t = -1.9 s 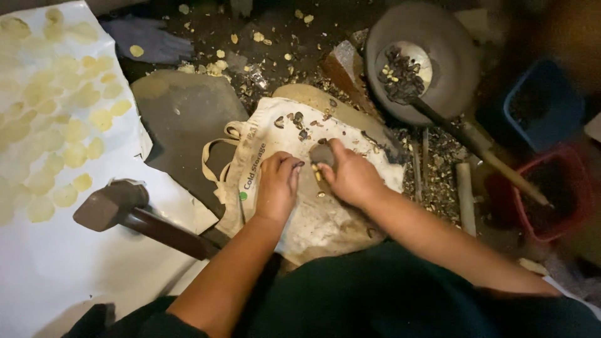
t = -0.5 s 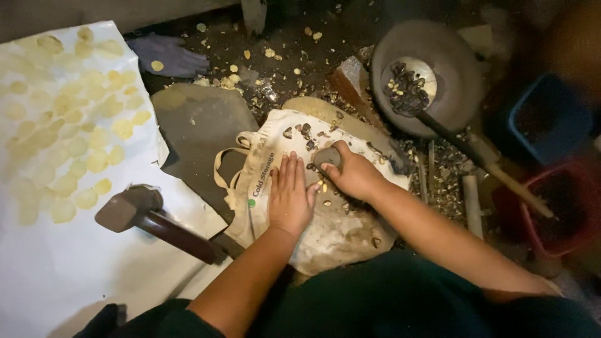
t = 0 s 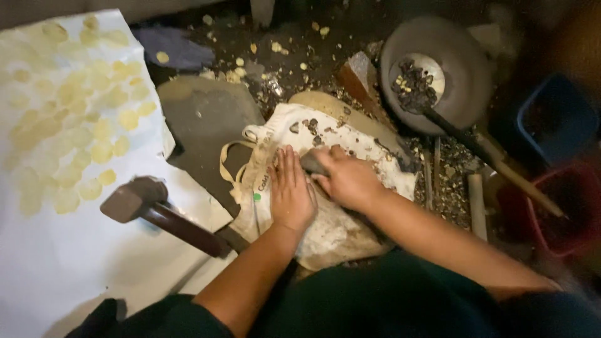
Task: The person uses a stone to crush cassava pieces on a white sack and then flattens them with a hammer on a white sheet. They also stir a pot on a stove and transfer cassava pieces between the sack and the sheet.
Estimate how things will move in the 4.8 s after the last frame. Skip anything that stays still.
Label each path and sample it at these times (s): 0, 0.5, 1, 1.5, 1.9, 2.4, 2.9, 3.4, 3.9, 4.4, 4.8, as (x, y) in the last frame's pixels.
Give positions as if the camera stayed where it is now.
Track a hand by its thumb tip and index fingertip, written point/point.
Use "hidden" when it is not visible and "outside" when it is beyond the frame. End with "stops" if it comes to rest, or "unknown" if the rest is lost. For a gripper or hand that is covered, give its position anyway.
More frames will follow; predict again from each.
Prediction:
round grey stone: (315, 162) (319, 159) (349, 153) (348, 150) (345, 152) (371, 156) (377, 170) stops
handful of small yellow cassava pieces: (331, 178) (331, 178) (331, 178) (331, 178) (331, 178) (331, 178) (331, 178) (331, 178) (329, 179) (322, 177) (316, 175)
left hand: (308, 180)/(297, 152) (289, 173)/(285, 150) (280, 162)/(278, 156) (325, 177)/(308, 147) (332, 185)/(306, 146) (317, 177)/(307, 151) (310, 178)/(310, 154) (311, 177)/(311, 155) (313, 171)/(312, 162) (322, 179)/(322, 174) (314, 155)/(327, 159)
right hand: (317, 177)/(314, 152) (322, 169)/(328, 152) (349, 169)/(355, 150) (348, 164)/(353, 140) (344, 163)/(349, 142) (363, 178)/(370, 152) (334, 175)/(332, 171) (345, 164)/(342, 157) (333, 193)/(332, 182) (335, 167)/(331, 161) (339, 166)/(336, 160)

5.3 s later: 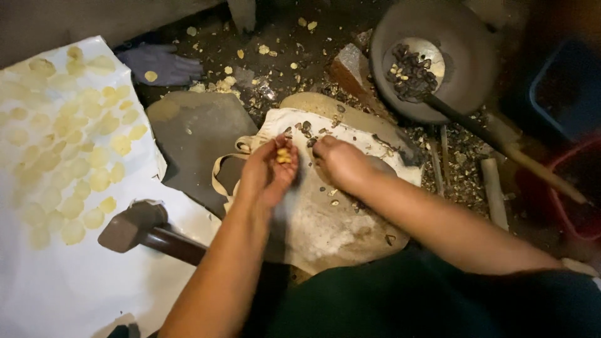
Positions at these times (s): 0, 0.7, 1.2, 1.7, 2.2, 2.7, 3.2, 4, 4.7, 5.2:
heavy hammer with dark handle: (155, 237) (155, 237) (155, 237) (157, 216) (119, 178) (101, 191) (117, 203) (88, 202) (102, 233) (78, 228)
handful of small yellow cassava pieces: (283, 156) (306, 180) hidden hidden hidden (50, 236) (50, 236) hidden hidden hidden
left hand: (275, 143)/(281, 140) (296, 151)/(307, 158) (101, 200)/(101, 189) (91, 217)/(92, 211) (109, 212)/(78, 193) (71, 285)/(58, 275) (93, 253)/(86, 239) (84, 225)/(73, 226) (83, 247)/(65, 236) (71, 239)/(60, 236)
right hand: (323, 168)/(321, 159) (331, 179)/(331, 166) (218, 249)/(228, 218) (168, 230)/(188, 213) (135, 199)/(145, 181) (114, 212)/(142, 187) (134, 216)/(153, 189) (112, 224)/(137, 200) (124, 243)/(141, 236) (102, 245)/(122, 220)

